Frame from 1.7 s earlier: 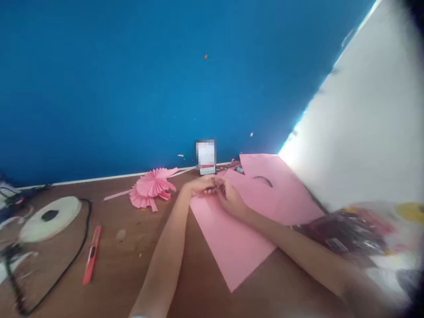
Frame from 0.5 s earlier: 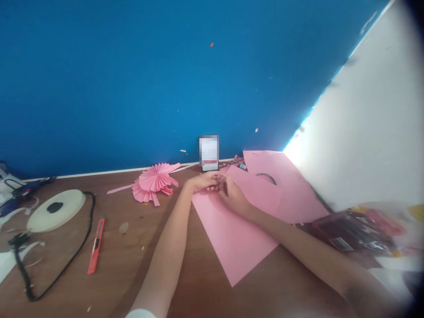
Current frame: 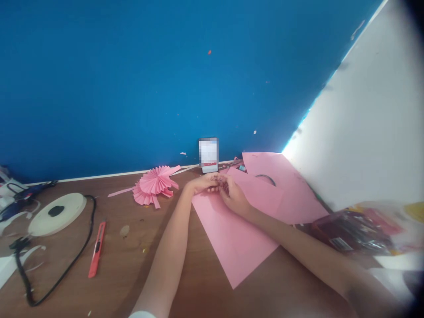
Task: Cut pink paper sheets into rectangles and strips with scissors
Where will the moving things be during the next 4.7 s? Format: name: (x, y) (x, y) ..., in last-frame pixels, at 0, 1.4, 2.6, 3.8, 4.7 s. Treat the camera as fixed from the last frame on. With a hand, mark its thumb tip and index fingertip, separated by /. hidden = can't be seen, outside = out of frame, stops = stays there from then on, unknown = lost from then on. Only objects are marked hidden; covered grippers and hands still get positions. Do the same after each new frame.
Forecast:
right hand: (223, 188)/(220, 178) (223, 191)/(217, 181) (225, 192)/(219, 191) (221, 188)/(220, 186) (224, 190)/(220, 183)

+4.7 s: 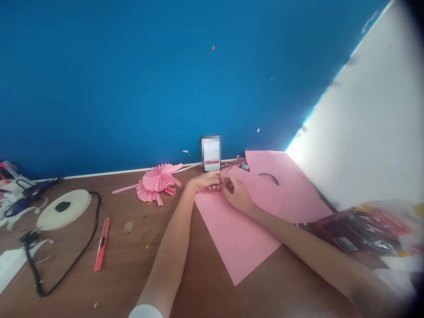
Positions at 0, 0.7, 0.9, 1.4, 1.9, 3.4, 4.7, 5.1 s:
right hand: (226, 188)/(223, 181) (226, 187)/(222, 188) (227, 185)/(224, 188) (228, 186)/(226, 187) (231, 188)/(227, 191) (233, 188)/(230, 192) (225, 186)/(224, 182) (225, 190)/(220, 188)

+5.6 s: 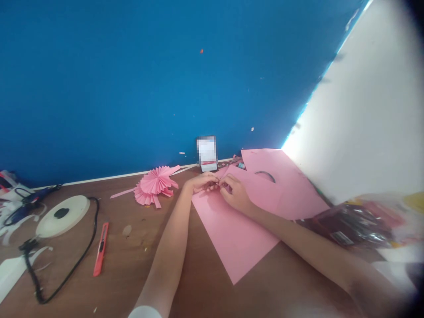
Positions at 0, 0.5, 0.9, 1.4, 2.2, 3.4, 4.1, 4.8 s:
small pink paper sheet: (251, 193) (251, 193) (252, 193) (256, 193) (247, 209) (246, 207) stops
thin white tape backing strip: hidden hidden hidden (225, 198) hidden hidden (232, 166) (238, 154)
left hand: (221, 182)/(221, 185) (222, 188)/(223, 186) (222, 188)/(224, 186) (221, 186)/(222, 184) (219, 185)/(221, 182) (221, 179)/(223, 174) stops
right hand: (224, 188)/(219, 187) (225, 191)/(221, 189) (227, 194)/(222, 193) (214, 223)/(218, 227) (207, 238)/(199, 239) unknown

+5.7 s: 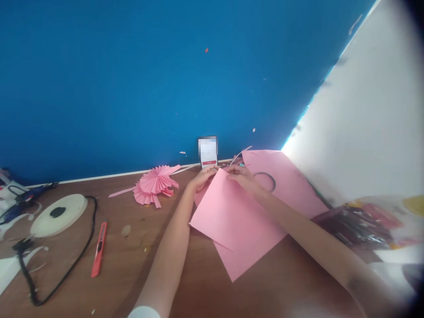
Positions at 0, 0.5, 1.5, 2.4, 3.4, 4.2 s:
small pink paper sheet: (229, 210) (225, 209) (229, 212) (230, 217) (226, 220) (231, 195)
left hand: (219, 171)/(220, 171) (218, 169)/(221, 169) (224, 164)/(228, 164) (220, 163)/(225, 165) (223, 164)/(228, 166) (229, 168)/(234, 168)
right hand: (228, 177)/(225, 172) (227, 179)/(224, 175) (211, 200)/(202, 188) (209, 216)/(199, 210) (211, 208)/(202, 205) (229, 185)/(219, 178)

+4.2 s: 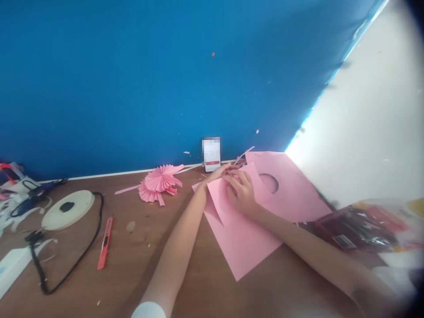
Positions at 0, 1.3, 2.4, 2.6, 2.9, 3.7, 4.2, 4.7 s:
small pink paper sheet: (235, 194) (215, 214) (208, 211) (214, 210) (210, 212) (207, 216) (205, 217) (201, 220)
left hand: (233, 168)/(237, 168) (210, 181)/(213, 182) (223, 181)/(225, 178) (226, 179)/(225, 178) (221, 182)/(222, 180) (218, 181)/(220, 180) (217, 182)/(217, 181) (211, 178)/(213, 173)
right hand: (232, 185)/(223, 178) (232, 194)/(232, 199) (233, 186)/(232, 182) (232, 184)/(230, 178) (234, 186)/(232, 183) (234, 185)/(235, 182) (225, 186)/(225, 184) (228, 185)/(226, 182)

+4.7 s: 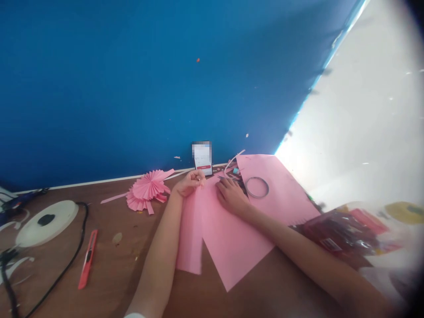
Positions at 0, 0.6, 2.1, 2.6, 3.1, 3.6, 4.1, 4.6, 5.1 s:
small pink paper sheet: (191, 228) (190, 223) (198, 225) (220, 224) (221, 227) (224, 223) (227, 223) (227, 223) (231, 221)
pink paper strip: hidden hidden (235, 170) (248, 164) (227, 164) (241, 177) (233, 194) (236, 188) (226, 166)
left hand: (201, 184)/(203, 178) (206, 186)/(210, 177) (214, 189)/(218, 182) (223, 183)/(224, 179) (219, 186)/(223, 186) (217, 185)/(220, 182) (217, 184)/(221, 173) (218, 182)/(218, 178) (218, 182)/(218, 178)
right hand: (219, 190)/(218, 186) (218, 188)/(219, 174) (236, 170)/(230, 166) (246, 165)/(244, 160) (232, 171)/(225, 168) (238, 162)/(235, 168) (227, 170)/(229, 169) (224, 174)/(225, 172) (227, 168)/(230, 171)

